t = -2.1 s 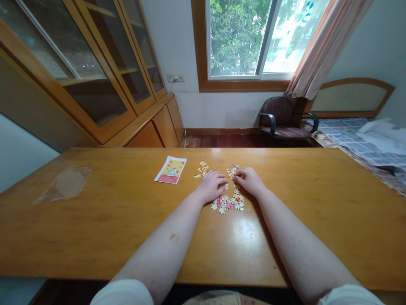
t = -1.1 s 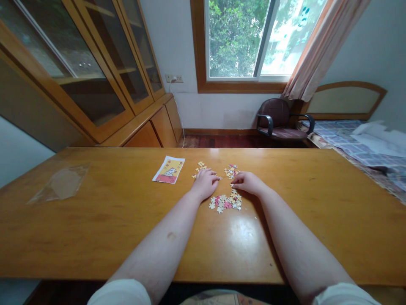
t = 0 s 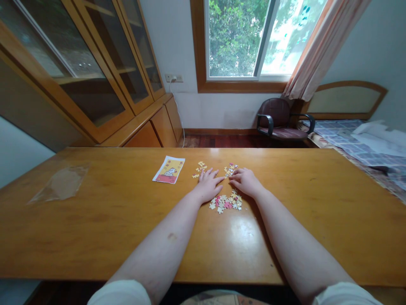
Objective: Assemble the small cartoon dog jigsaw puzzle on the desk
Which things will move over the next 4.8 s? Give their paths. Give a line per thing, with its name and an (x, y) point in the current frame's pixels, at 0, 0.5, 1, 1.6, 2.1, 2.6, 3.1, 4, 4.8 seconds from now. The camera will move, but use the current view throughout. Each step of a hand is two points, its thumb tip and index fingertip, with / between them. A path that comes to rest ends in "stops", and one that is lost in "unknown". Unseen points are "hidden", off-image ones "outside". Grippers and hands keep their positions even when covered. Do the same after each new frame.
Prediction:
left hand: (222, 186)/(224, 179) (218, 182)/(221, 179) (216, 180)/(220, 178) (218, 181)/(223, 182) (219, 182)/(224, 183) (221, 185)/(228, 185) (214, 181)/(219, 182) (220, 187)/(228, 184) (219, 188)/(230, 185)
right hand: (230, 181)/(228, 179) (231, 179)/(228, 177) (235, 193)/(232, 189) (233, 182)/(230, 178) (231, 190)/(232, 188) (229, 185)/(232, 185) (241, 198)/(236, 191) (234, 192)/(233, 188) (232, 189)/(232, 187)

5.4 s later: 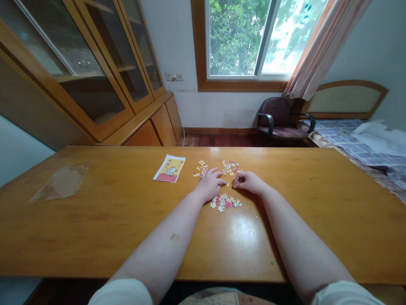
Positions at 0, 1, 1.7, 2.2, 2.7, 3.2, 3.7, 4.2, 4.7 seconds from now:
left hand: (219, 184)/(226, 184) (217, 182)/(223, 185) (212, 177)/(218, 177) (212, 177)/(219, 176) (218, 184)/(227, 184) (220, 187)/(229, 183) (212, 177)/(218, 176) (213, 178)/(217, 181) (221, 182)/(219, 171)
right hand: (233, 188)/(235, 187) (223, 196)/(223, 193) (220, 201)/(216, 198) (220, 199)/(217, 197) (229, 184)/(229, 184) (235, 177)/(232, 175) (225, 185)/(224, 187) (231, 179)/(229, 178) (223, 182)/(224, 170)

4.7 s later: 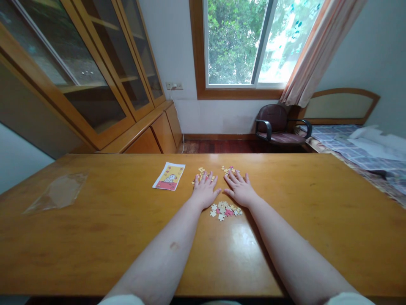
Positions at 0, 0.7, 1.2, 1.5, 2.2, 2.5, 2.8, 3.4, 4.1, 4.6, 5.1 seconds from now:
white jigsaw piece: (213, 213) (213, 213) (212, 208) (211, 209) (211, 205) (207, 195) (208, 194) hidden hidden hidden hidden
left hand: (221, 189)/(218, 177) (213, 199)/(216, 200) (213, 211)/(216, 207) (212, 202)/(214, 203) (212, 205)/(211, 207) (208, 198)/(204, 197) (209, 202)/(211, 202) (218, 206)/(218, 205) (213, 200)/(217, 201) (222, 212)/(223, 208) (223, 210)/(221, 209)
right hand: (223, 189)/(224, 177) (228, 196)/(226, 196) (225, 199)/(225, 202) (226, 199)/(225, 202) (226, 198)/(226, 202) (226, 198)/(226, 202) (226, 199)/(226, 202) (226, 200)/(225, 204) (226, 206)/(223, 209) (228, 199)/(221, 200) (225, 200)/(223, 201)

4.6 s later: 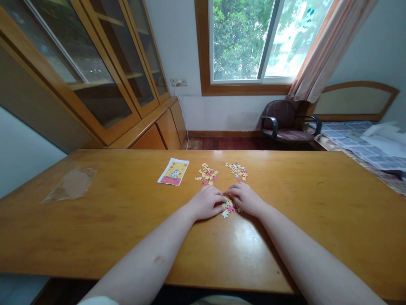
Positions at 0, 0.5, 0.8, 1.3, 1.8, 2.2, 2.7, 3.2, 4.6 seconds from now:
left hand: (225, 208)/(226, 204) (226, 206)/(224, 205) (217, 193)/(215, 194) (216, 199)/(220, 203) (216, 203)/(220, 208) (217, 203)/(222, 208) (216, 199)/(221, 201) (219, 205)/(221, 208) (219, 202)/(226, 200)
right hand: (231, 195)/(224, 196) (228, 196)/(226, 197) (228, 195)/(225, 196) (232, 189)/(229, 188) (234, 190)/(233, 188) (236, 187)/(239, 189) (240, 185)/(239, 185) (243, 182)/(240, 182) (238, 190)/(231, 186)

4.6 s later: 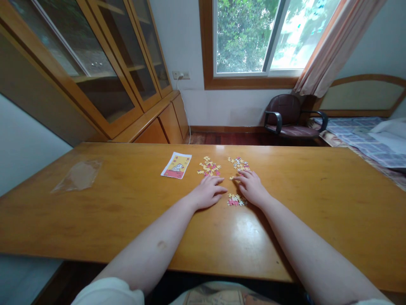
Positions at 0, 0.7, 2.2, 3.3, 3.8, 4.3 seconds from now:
right hand: (240, 184)/(233, 181) (236, 185)/(232, 183) (233, 187)/(230, 190) (231, 202)/(231, 199) (231, 190)/(230, 192) (230, 202)/(232, 204)

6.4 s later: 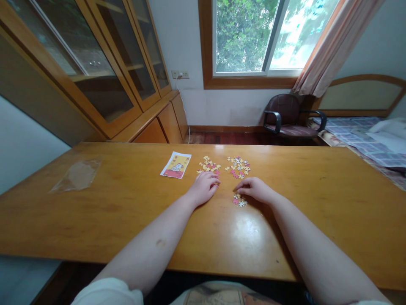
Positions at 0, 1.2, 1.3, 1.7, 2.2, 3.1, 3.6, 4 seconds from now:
white jigsaw piece: (243, 203) (243, 203) (243, 203) (243, 203) (243, 203) (243, 203) (243, 203) (236, 184)
pink jigsaw piece: (236, 202) (236, 202) (236, 202) (237, 200) (236, 185) hidden hidden hidden
yellow and white jigsaw piece: hidden (243, 199) (243, 199) (243, 199) (243, 199) (240, 198) (234, 194) (229, 184)
yellow and white jigsaw piece: hidden (237, 188) (237, 185) (231, 182) (219, 184) hidden hidden hidden
left hand: (217, 185)/(220, 185) (217, 185)/(221, 185) (217, 185)/(221, 185) (227, 199)/(232, 186) (217, 187)/(219, 188) (219, 189)/(223, 188) (221, 193)/(226, 191) (219, 187)/(223, 185)

